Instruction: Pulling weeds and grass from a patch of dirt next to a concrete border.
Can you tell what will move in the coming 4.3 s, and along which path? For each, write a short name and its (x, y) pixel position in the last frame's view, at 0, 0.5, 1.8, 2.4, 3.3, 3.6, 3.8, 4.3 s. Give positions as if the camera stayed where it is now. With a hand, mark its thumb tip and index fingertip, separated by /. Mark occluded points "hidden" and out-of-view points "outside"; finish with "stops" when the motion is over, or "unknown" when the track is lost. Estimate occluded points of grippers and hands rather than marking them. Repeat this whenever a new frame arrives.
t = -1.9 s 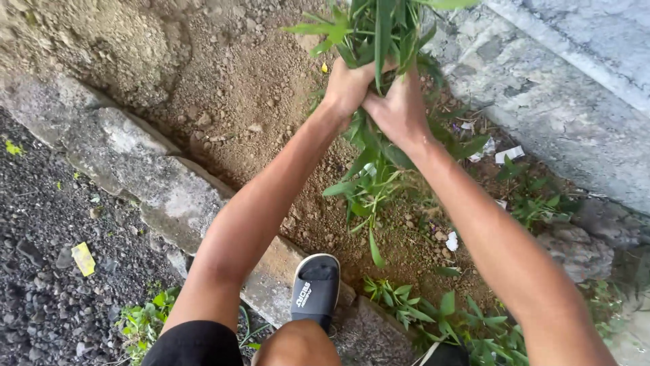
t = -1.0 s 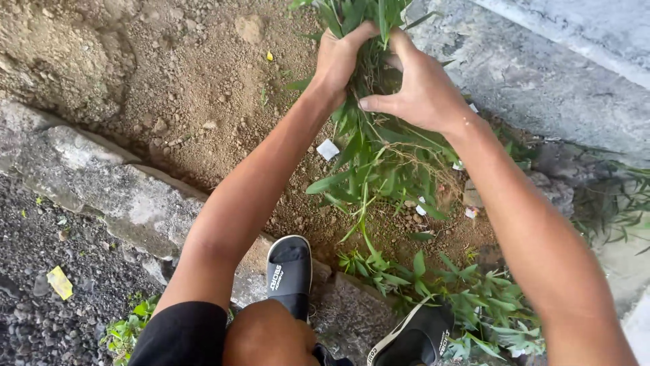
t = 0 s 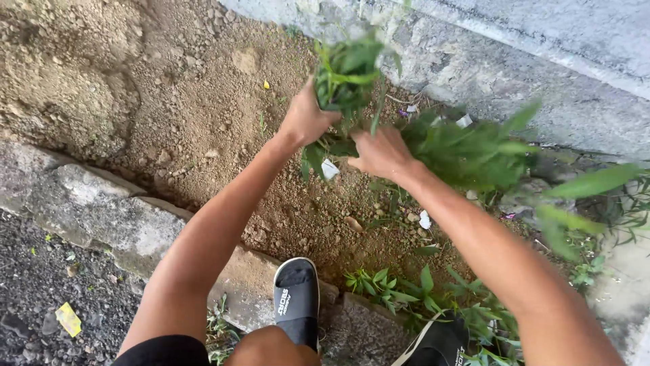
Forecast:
bundle of green leafy weeds: (361, 112) (384, 134) (352, 135) (368, 169) (355, 163) (347, 168) (350, 167) (350, 158)
left hand: (338, 111)/(328, 79) (360, 179)/(344, 140) (307, 157)/(299, 153) (331, 178)/(331, 181) (322, 168)/(320, 164) (330, 170)/(328, 160) (327, 174)/(328, 162) (318, 180)/(326, 162)
right hand: (354, 159)/(363, 144) (372, 150)/(371, 151) (406, 156)/(410, 141) (364, 150)/(372, 147) (366, 175)/(372, 173) (373, 174)/(376, 159) (368, 171)/(379, 150) (359, 149)/(377, 145)

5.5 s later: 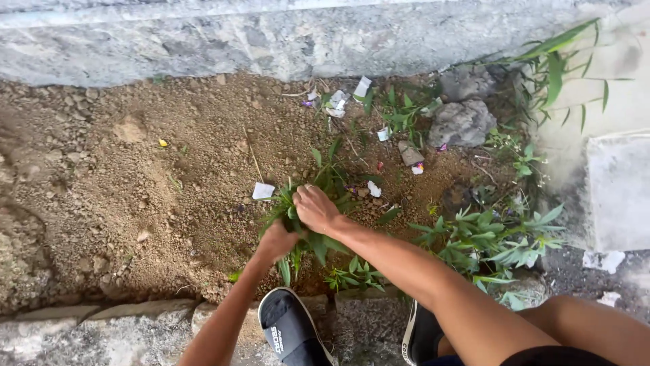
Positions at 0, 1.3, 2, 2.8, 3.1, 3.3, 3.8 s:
bundle of green leafy weeds: (300, 217) (297, 209) (286, 176) (295, 179) (257, 162) (214, 172) (133, 316)
left hand: (304, 231)/(295, 224) (302, 225)/(280, 202) (290, 191)/(261, 169) (298, 204)/(268, 175) (268, 184)/(228, 171) (223, 191)/(181, 190) (142, 333)/(106, 365)
right hand: (305, 203)/(302, 193) (305, 201)/(299, 196) (291, 179)/(288, 162) (292, 187)/(294, 185) (259, 177)/(253, 146) (239, 165)/(232, 135) (150, 326)/(145, 317)

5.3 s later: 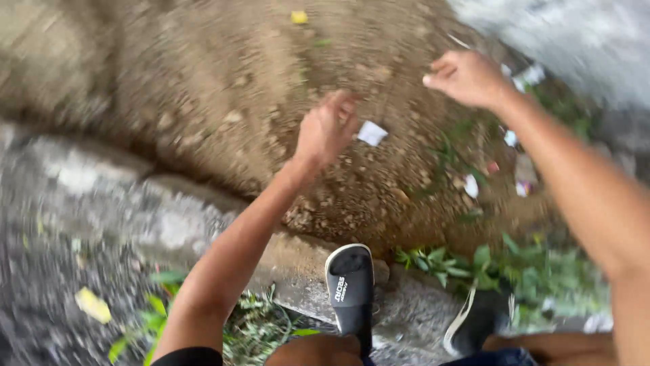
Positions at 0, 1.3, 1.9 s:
left hand: (351, 115)/(353, 101) (416, 157)/(412, 151) (428, 163)/(426, 156)
right hand: (426, 83)/(435, 69) (430, 153)/(430, 154) (441, 117)/(446, 111)

